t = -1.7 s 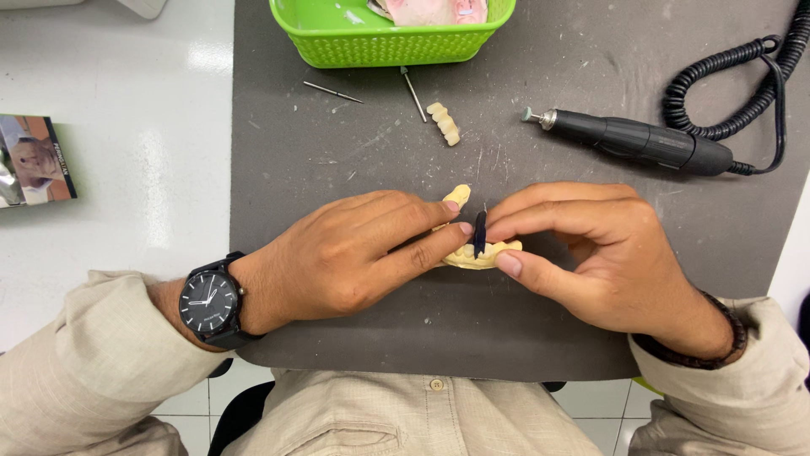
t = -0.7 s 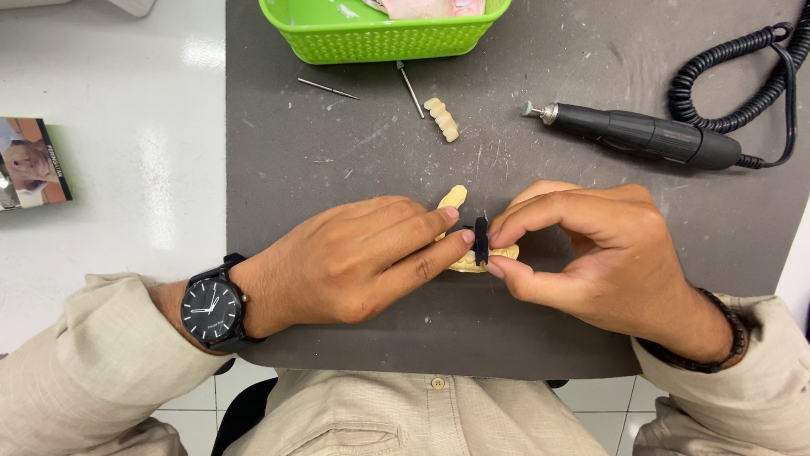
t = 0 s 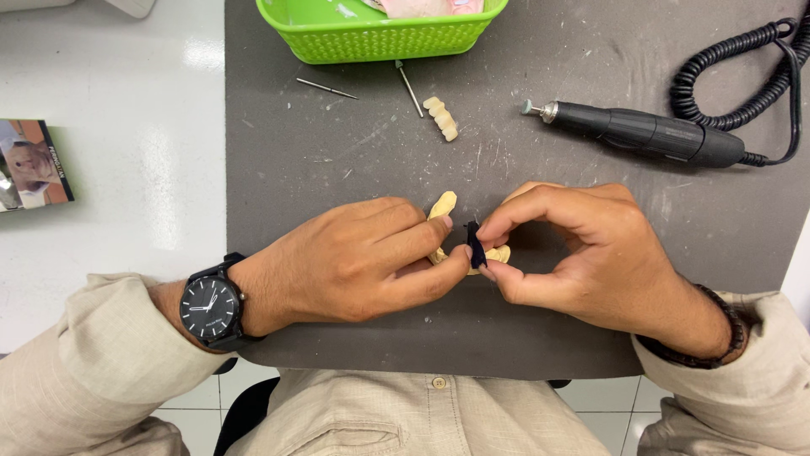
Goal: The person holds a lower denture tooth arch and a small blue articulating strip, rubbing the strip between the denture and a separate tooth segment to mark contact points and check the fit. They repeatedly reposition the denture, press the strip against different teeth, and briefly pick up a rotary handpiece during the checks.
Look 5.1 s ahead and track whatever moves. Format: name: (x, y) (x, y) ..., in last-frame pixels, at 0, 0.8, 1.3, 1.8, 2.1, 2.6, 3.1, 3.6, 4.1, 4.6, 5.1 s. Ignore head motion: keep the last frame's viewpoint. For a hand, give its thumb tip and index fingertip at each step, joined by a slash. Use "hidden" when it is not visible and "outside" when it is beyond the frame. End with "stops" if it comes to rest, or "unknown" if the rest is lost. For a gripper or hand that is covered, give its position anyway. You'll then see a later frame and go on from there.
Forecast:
yellow dental arch model: (438, 224) (435, 226) (429, 226) (446, 225) (430, 224) (430, 215) (420, 215) stops
blue articulating paper strip: (475, 244) (472, 245) (481, 195) (478, 202) stops
small ivory tooth crown: hidden (514, 208) (525, 204) (537, 199) stops
left hand: (433, 271)/(461, 253) (422, 257)/(442, 238) (420, 268)/(433, 240) (436, 262)/(456, 229) (422, 264)/(438, 238) (416, 266)/(428, 251) (416, 262)/(422, 248) (420, 266)/(425, 252) (416, 259)/(419, 245) (416, 265)/(422, 245) (407, 259)/(415, 245)
right hand: (490, 265)/(491, 236) (506, 225)/(497, 202) (506, 216)/(490, 192) (476, 298)/(499, 252) (466, 273)/(480, 246) (460, 283)/(462, 260) (459, 276)/(458, 250) (456, 275)/(458, 251) (459, 274)/(455, 244) (450, 266)/(454, 230) (450, 274)/(449, 240)

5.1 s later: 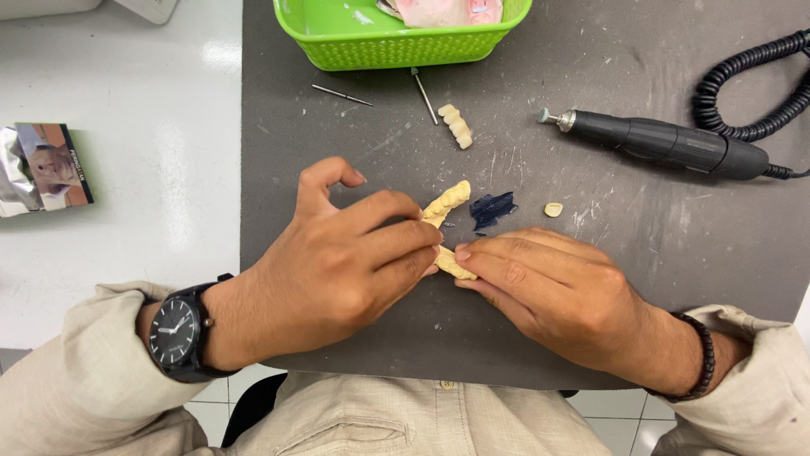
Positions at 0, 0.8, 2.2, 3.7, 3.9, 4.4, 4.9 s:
black rotary handpiece: (663, 142) (650, 149) (596, 284) stops
small ivory tooth crown: hidden (449, 290) (475, 357) stops
left hand: (420, 272)/(429, 258) (441, 311)/(450, 287) (457, 382)/(471, 358) stops
right hand: (463, 288)/(464, 254) (599, 161)/(613, 107) (441, 383)/(550, 334) (440, 383)/(543, 333) (443, 382)/(543, 334) (443, 383)/(540, 333) (450, 383)/(541, 336)

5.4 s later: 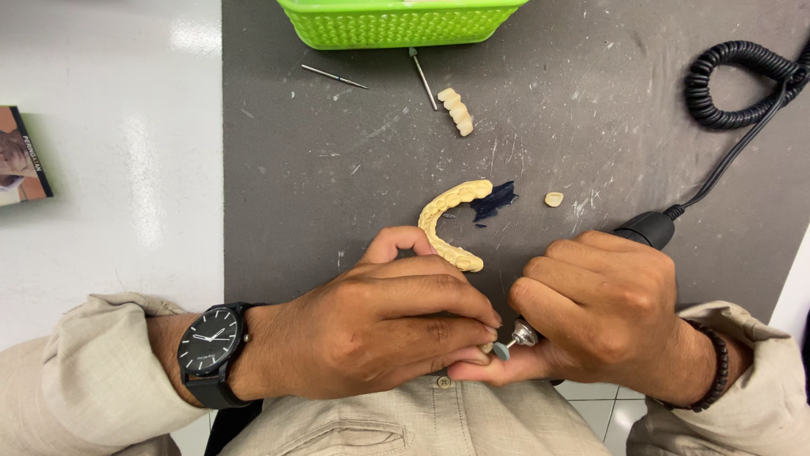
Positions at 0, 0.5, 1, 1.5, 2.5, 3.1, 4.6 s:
yellow dental arch model: (428, 220) (428, 220) (446, 215) (448, 204) (430, 210) (441, 217) (439, 209)
black rotary handpiece: (599, 272) (642, 221) (654, 121) (665, 124) stops
small ivory tooth crown: (553, 199) (553, 199) (553, 199) hidden hidden hidden (466, 266)
small ivory tooth crown: (486, 347) (471, 307) hidden hidden hidden hidden hidden
left hand: (466, 370)/(482, 348) (458, 322)/(462, 306) (434, 280)/(434, 275) (435, 277)/(443, 255) (428, 285)/(423, 277) (435, 269)/(454, 253) (423, 293)/(436, 276)
right hand: (451, 375)/(556, 323) (554, 234)/(604, 208) (602, 127)/(623, 67) (478, 292)/(475, 252) (470, 285)/(461, 255) (480, 285)/(477, 242) (470, 274)/(479, 255)

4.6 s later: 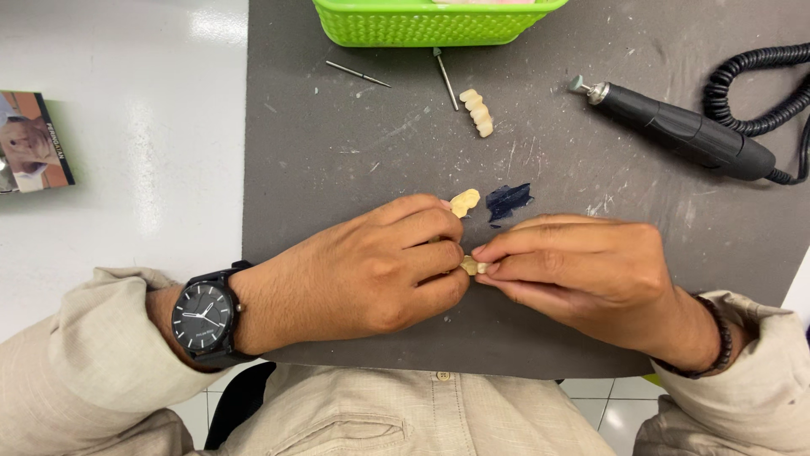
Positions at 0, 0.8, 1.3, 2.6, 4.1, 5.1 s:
yellow dental arch model: (459, 212) (461, 211) (462, 214) (461, 211) (442, 207) (459, 262)
small ivory tooth crown: (482, 267) (503, 268) (517, 269) hidden hidden hidden
left hand: (442, 293)/(455, 277) (437, 298)/(450, 277) (436, 297)/(455, 277) (443, 298)/(463, 273) (451, 284)/(470, 268) (468, 281)/(459, 249)
right hand: (487, 275)/(498, 257) (488, 287)/(507, 269) (520, 278)/(523, 252) (486, 292)/(481, 259) (499, 268)/(511, 233) (532, 202)/(539, 177)

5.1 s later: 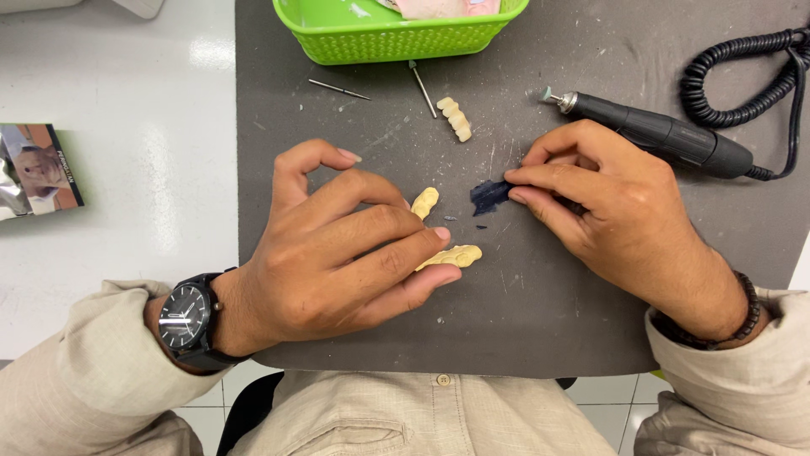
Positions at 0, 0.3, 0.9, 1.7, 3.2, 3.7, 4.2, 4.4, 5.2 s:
yellow dental arch model: (437, 257) (433, 257) (409, 254) (439, 225) (424, 239) (421, 242) (438, 233) (416, 250) (412, 251)
blue articulating paper strip: (491, 195) (491, 193) (468, 260) (470, 228) (492, 204) (502, 182) stops
left hand: (448, 277)/(434, 245) (450, 270)/(440, 234) (458, 272)/(477, 181) (431, 263)/(428, 242) (404, 288)/(423, 264) (407, 230)/(419, 217) (409, 218)/(410, 210) (414, 216)/(410, 208) (399, 206)/(399, 201)
right hand: (514, 198)/(518, 174) (514, 197)/(521, 180) (483, 271)/(488, 226) (489, 238)/(504, 218) (515, 217)/(509, 211) (458, 263)/(447, 235) (491, 268)/(469, 238) (473, 289)/(436, 267) (441, 272)/(440, 255)

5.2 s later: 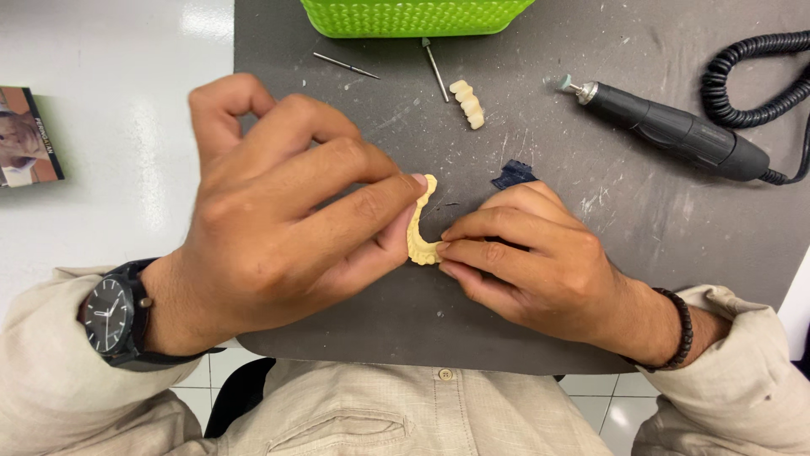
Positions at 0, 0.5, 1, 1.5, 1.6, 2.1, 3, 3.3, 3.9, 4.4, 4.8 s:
yellow dental arch model: (416, 243) (422, 254) stops
left hand: (409, 196)/(412, 190) (411, 269)/(425, 237) (422, 269)/(427, 232) (416, 266)/(427, 232) (413, 267)/(427, 231) (414, 267)/(425, 228) (417, 266)/(426, 230) (415, 262)/(423, 230) (417, 268)/(426, 230) stops
right hand: (445, 266)/(446, 248) (441, 276)/(438, 251) (443, 272)/(444, 251) (442, 276)/(451, 260) (448, 281)/(448, 266) (442, 274)/(444, 252) (446, 276)/(444, 258) (450, 281)/(442, 266) (439, 267)/(442, 251) (450, 270)/(444, 246) (441, 269)/(447, 253)

